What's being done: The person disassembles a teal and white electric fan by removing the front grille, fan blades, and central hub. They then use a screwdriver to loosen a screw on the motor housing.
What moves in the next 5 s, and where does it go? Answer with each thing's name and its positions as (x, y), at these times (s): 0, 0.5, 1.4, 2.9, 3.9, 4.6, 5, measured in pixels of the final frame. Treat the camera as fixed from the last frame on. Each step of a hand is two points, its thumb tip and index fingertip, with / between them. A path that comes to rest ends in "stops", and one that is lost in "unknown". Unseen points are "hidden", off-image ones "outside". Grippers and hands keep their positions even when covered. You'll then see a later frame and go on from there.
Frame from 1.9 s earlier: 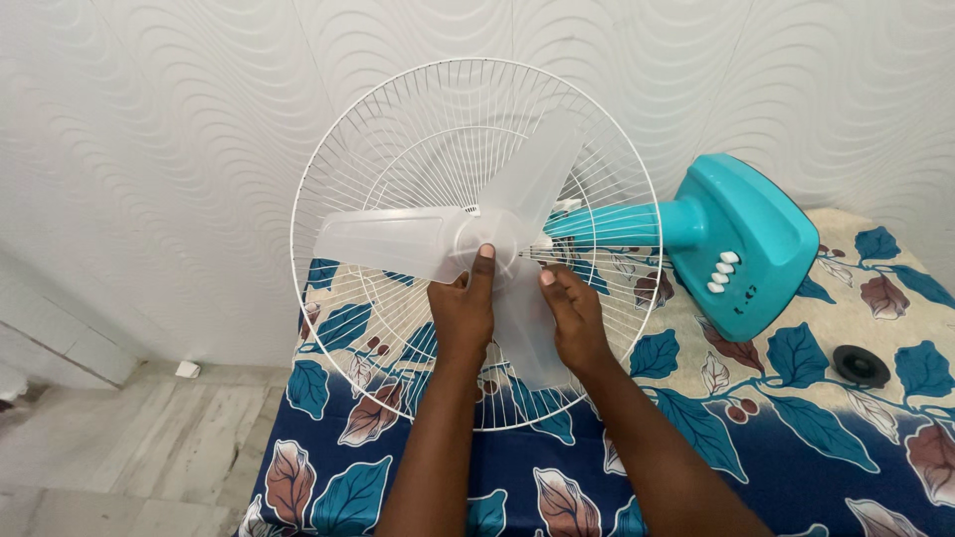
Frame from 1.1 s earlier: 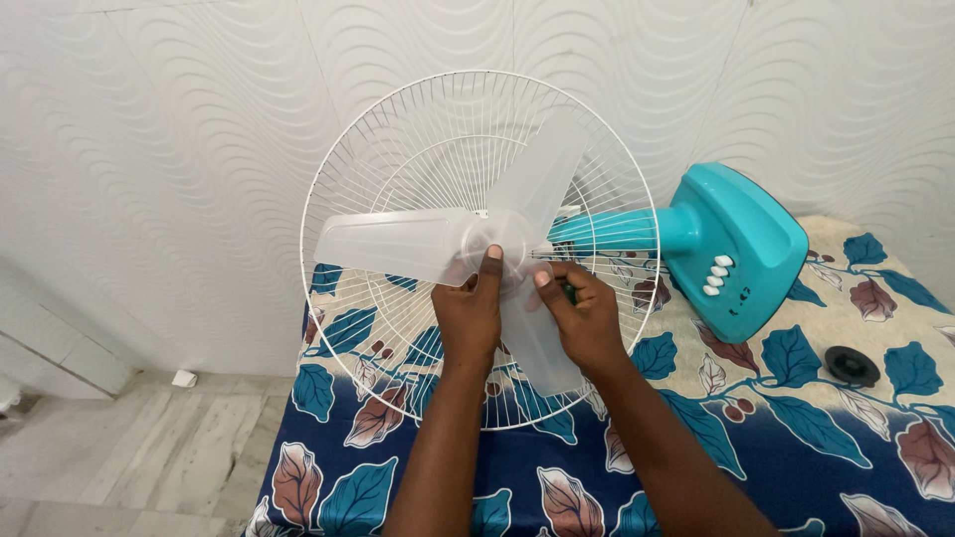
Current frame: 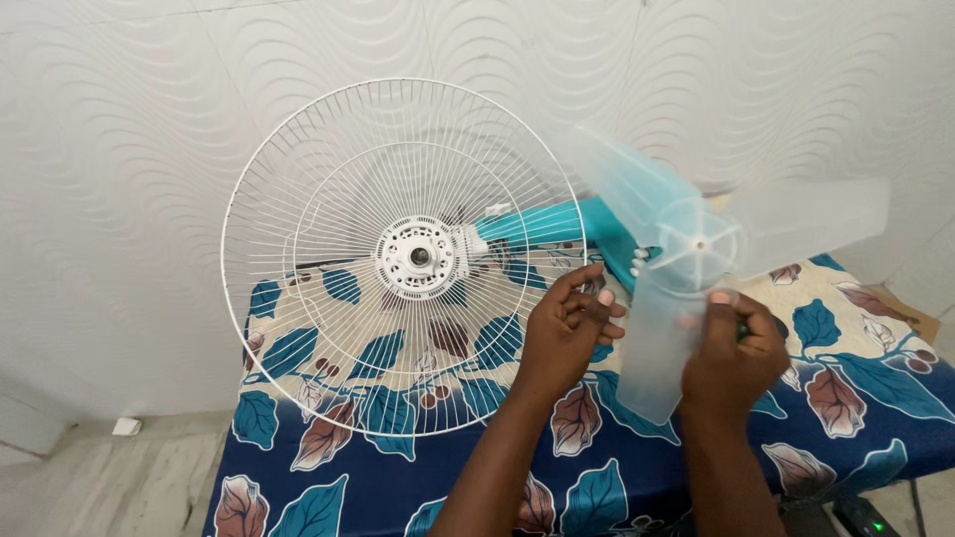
translucent three-blade fan propeller: (698, 245) (783, 304) (722, 298) stops
green-handled screwdriver: (742, 328) hidden hidden (550, 333) stops
left hand: (610, 298)/(604, 271) (591, 303)/(591, 285) (419, 289)/(415, 284) (408, 288)/(384, 262) (405, 291)/(389, 279) (406, 291)/(390, 280) (409, 291)/(394, 286)
right hand: (720, 298)/(712, 298) (769, 302)/(770, 317) (710, 305)/(726, 301) (421, 287)/(427, 249) (430, 279)/(431, 255) (435, 284)/(433, 270) (435, 288)/(432, 268)

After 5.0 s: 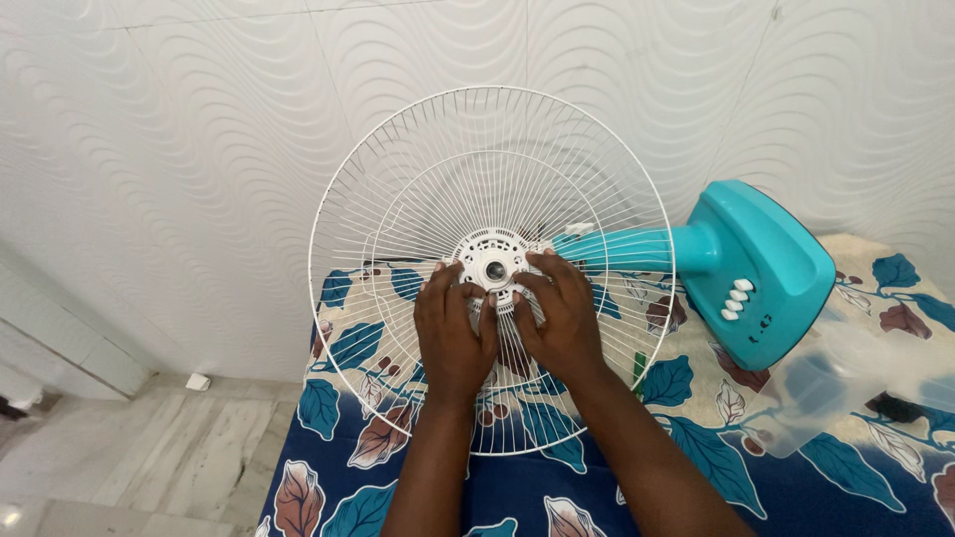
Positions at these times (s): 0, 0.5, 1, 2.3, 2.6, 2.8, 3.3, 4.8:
left hand: (491, 298)/(476, 291) (489, 299)/(470, 276) (493, 297)/(478, 254) (485, 291)/(473, 254) (486, 291)/(469, 270) (488, 293)/(470, 275) (488, 290)/(471, 276) (492, 295)/(478, 283)
right hand: (517, 299)/(517, 278) (512, 302)/(516, 272) (515, 302)/(518, 273) (511, 312)/(499, 287) (515, 307)/(509, 288) (513, 306)/(509, 285) (514, 300)/(512, 273) (521, 305)/(520, 280)

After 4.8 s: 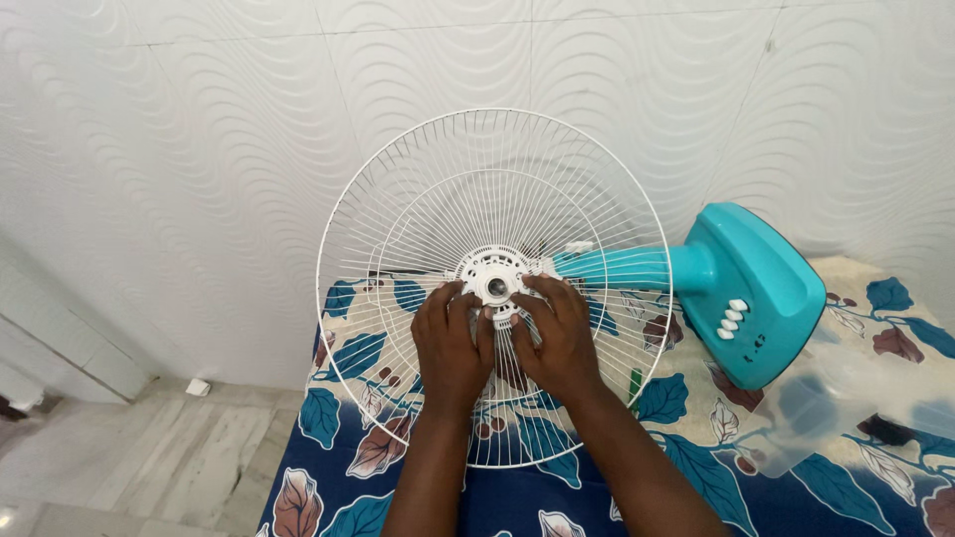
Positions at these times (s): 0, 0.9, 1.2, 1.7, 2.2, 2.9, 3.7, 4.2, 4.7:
left hand: (487, 311)/(474, 299) (484, 315)/(471, 284) (486, 314)/(471, 298) (491, 317)/(471, 286) (496, 315)/(469, 285) (498, 317)/(470, 278) (497, 319)/(478, 305) (498, 317)/(471, 280) (498, 317)/(473, 298)

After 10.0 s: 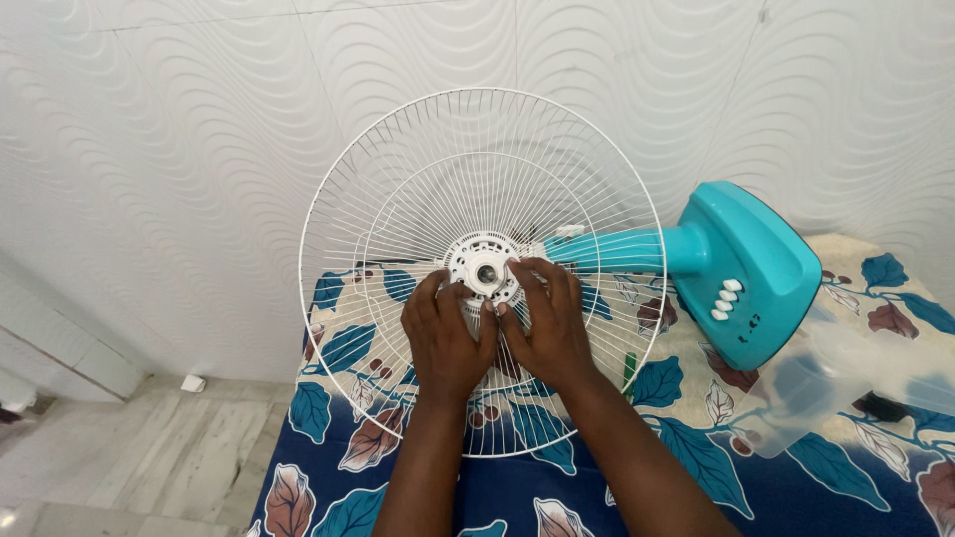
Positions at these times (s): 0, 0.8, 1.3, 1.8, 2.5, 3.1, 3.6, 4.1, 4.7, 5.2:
left hand: (489, 304)/(463, 287) (489, 304)/(467, 290) (489, 304)/(458, 265) (490, 303)/(463, 286) (488, 304)/(465, 292) (489, 303)/(460, 274) (489, 301)/(462, 283) (489, 301)/(461, 278) (486, 301)/(453, 267) (472, 291)/(459, 252)

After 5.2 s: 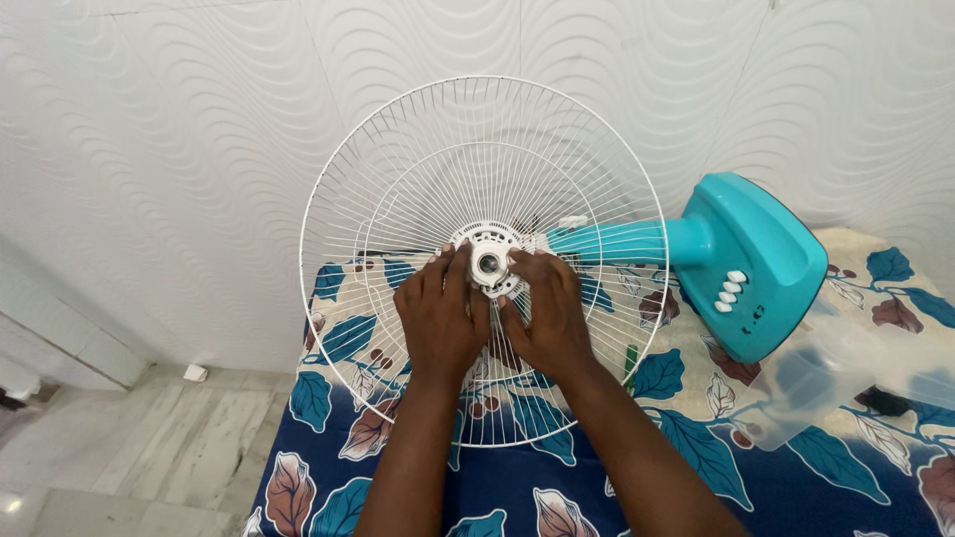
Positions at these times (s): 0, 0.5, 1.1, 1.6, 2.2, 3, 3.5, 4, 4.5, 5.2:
left hand: (476, 284)/(464, 245) (471, 284)/(462, 271) (487, 300)/(483, 288) (489, 296)/(477, 277) (493, 299)/(469, 259) (491, 296)/(472, 253) (496, 297)/(472, 261) (499, 293)/(472, 273) (496, 294)/(474, 252) (494, 294)/(465, 255)

